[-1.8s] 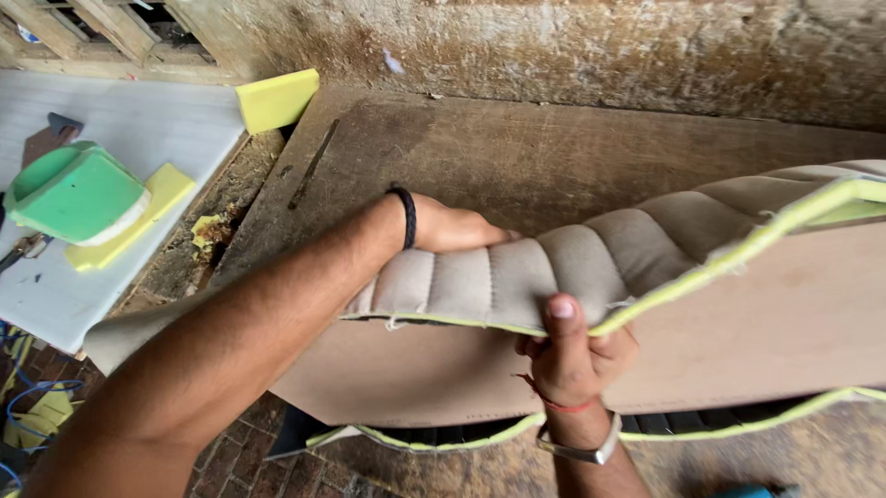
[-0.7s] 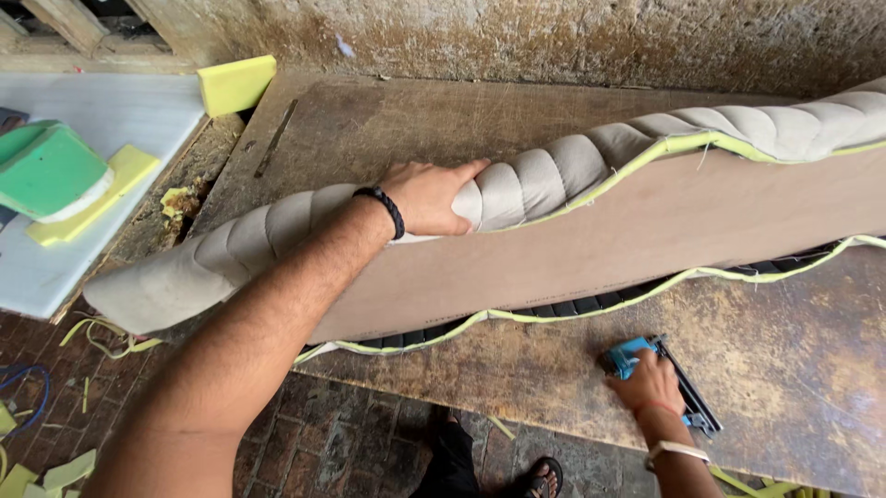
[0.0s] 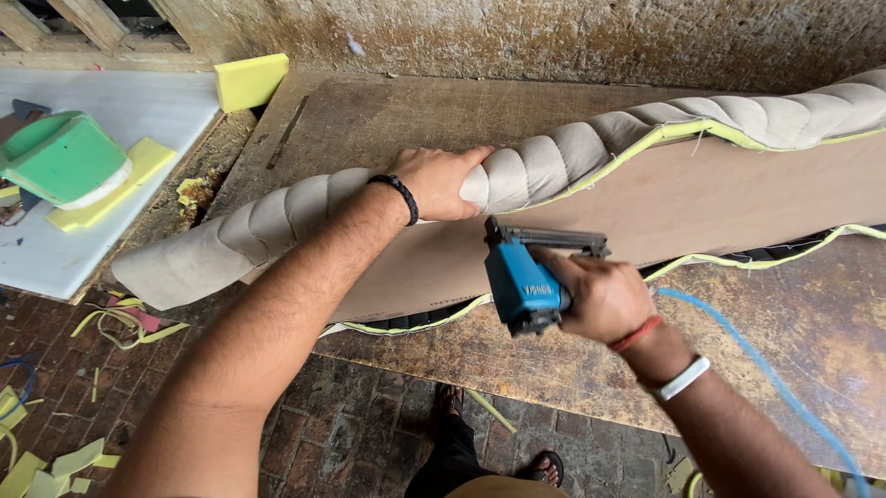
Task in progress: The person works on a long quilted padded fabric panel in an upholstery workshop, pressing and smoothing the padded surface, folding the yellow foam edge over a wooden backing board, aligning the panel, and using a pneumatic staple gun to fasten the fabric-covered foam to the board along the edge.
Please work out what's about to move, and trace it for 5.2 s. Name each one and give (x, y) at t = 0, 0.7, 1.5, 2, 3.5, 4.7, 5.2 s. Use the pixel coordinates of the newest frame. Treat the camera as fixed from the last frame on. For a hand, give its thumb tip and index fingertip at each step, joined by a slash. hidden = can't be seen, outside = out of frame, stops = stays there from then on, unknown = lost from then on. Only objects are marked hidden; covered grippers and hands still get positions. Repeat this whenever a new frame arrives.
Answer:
long beige quilted panel with wooden backing board: (547, 221) (571, 231) (662, 209) (718, 203) outside outside outside
blue pneumatic staple gun: (540, 274) (700, 332) outside outside stops
left hand: (471, 213)/(489, 151) (458, 207)/(456, 157) (767, 170)/(723, 92) (718, 154)/(701, 128) outside outside outside
right hand: (554, 298)/(535, 248) (662, 356)/(674, 314) (825, 419)/(838, 383) (833, 349)/(823, 333) outside outside outside

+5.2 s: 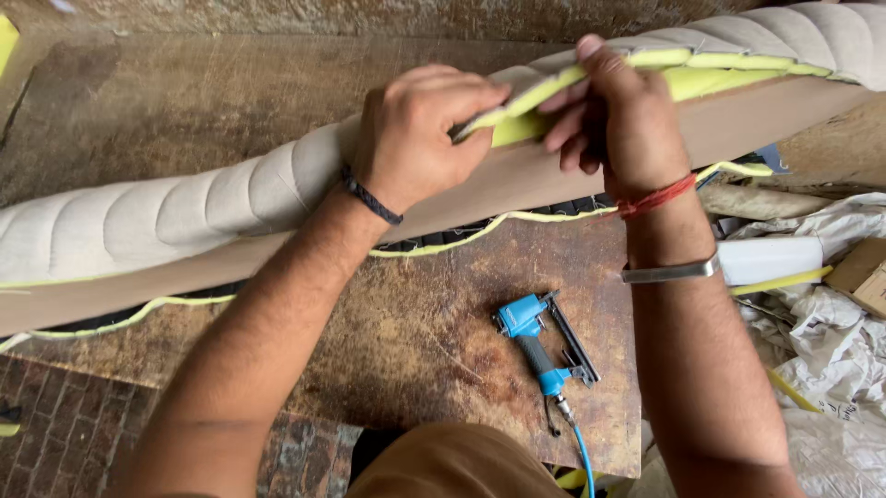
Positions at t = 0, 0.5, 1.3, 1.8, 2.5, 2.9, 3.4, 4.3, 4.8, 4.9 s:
long beige quilted panel with wooden backing board: (408, 194) (435, 187) (447, 154) (429, 184) (427, 168) (438, 148) (406, 161) (412, 157) (409, 158) (418, 157)
blue pneumatic staple gun: (544, 342) (544, 342) (544, 342) (544, 342) (544, 342) (544, 342) (544, 342) (562, 139) (546, 196) (541, 232)
left hand: (486, 119)/(502, 90) (462, 78)/(468, 84) (547, 86)/(560, 40) (523, 36)/(552, 74) (486, 86)/(518, 97) (505, 93)/(556, 17) (475, 97)/(533, 81) (484, 96)/(547, 79) stops
right hand: (594, 44)/(556, 109) (566, 151)/(544, 191) (549, 110)/(561, 84) (548, 216)/(530, 221) (523, 154)/(512, 163) (507, 125)/(489, 136) (500, 287)/(507, 291) (559, 190)/(561, 123) (555, 227)/(548, 177) (544, 257)/(550, 227)

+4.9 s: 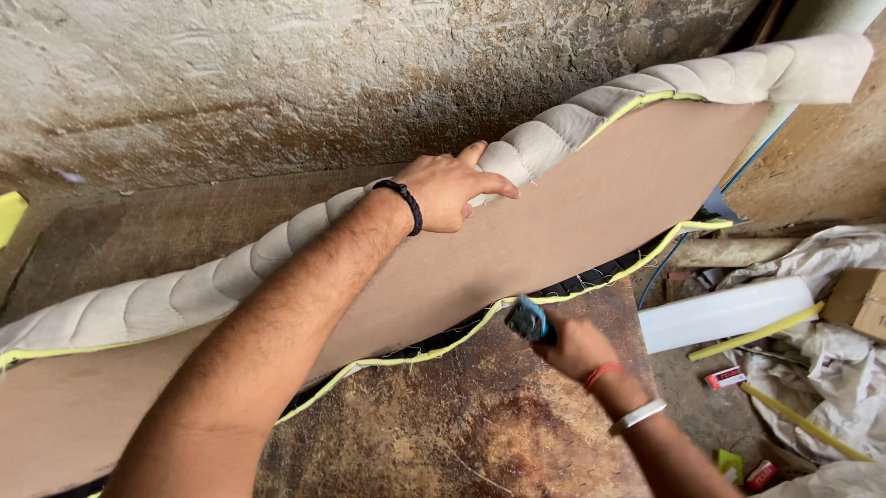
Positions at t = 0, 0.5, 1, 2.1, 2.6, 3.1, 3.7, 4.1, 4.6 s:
long beige quilted panel with wooden backing board: (408, 277) (339, 317) (352, 456) (422, 462) outside (187, 400) (107, 266) (189, 133) (244, 112)
blue pneumatic staple gun: (533, 322) (573, 380) hidden hidden hidden hidden hidden hidden hidden
left hand: (462, 217)/(514, 197) (342, 303)/(393, 239) outside/(373, 489) (180, 453)/(213, 428) outside/(39, 410) outside/(50, 479) (191, 324)/(216, 305) (256, 217)/(275, 205) (280, 191)/(309, 194)
right hand: (541, 345)/(541, 313) (526, 404)/(525, 382) outside outside outside unknown

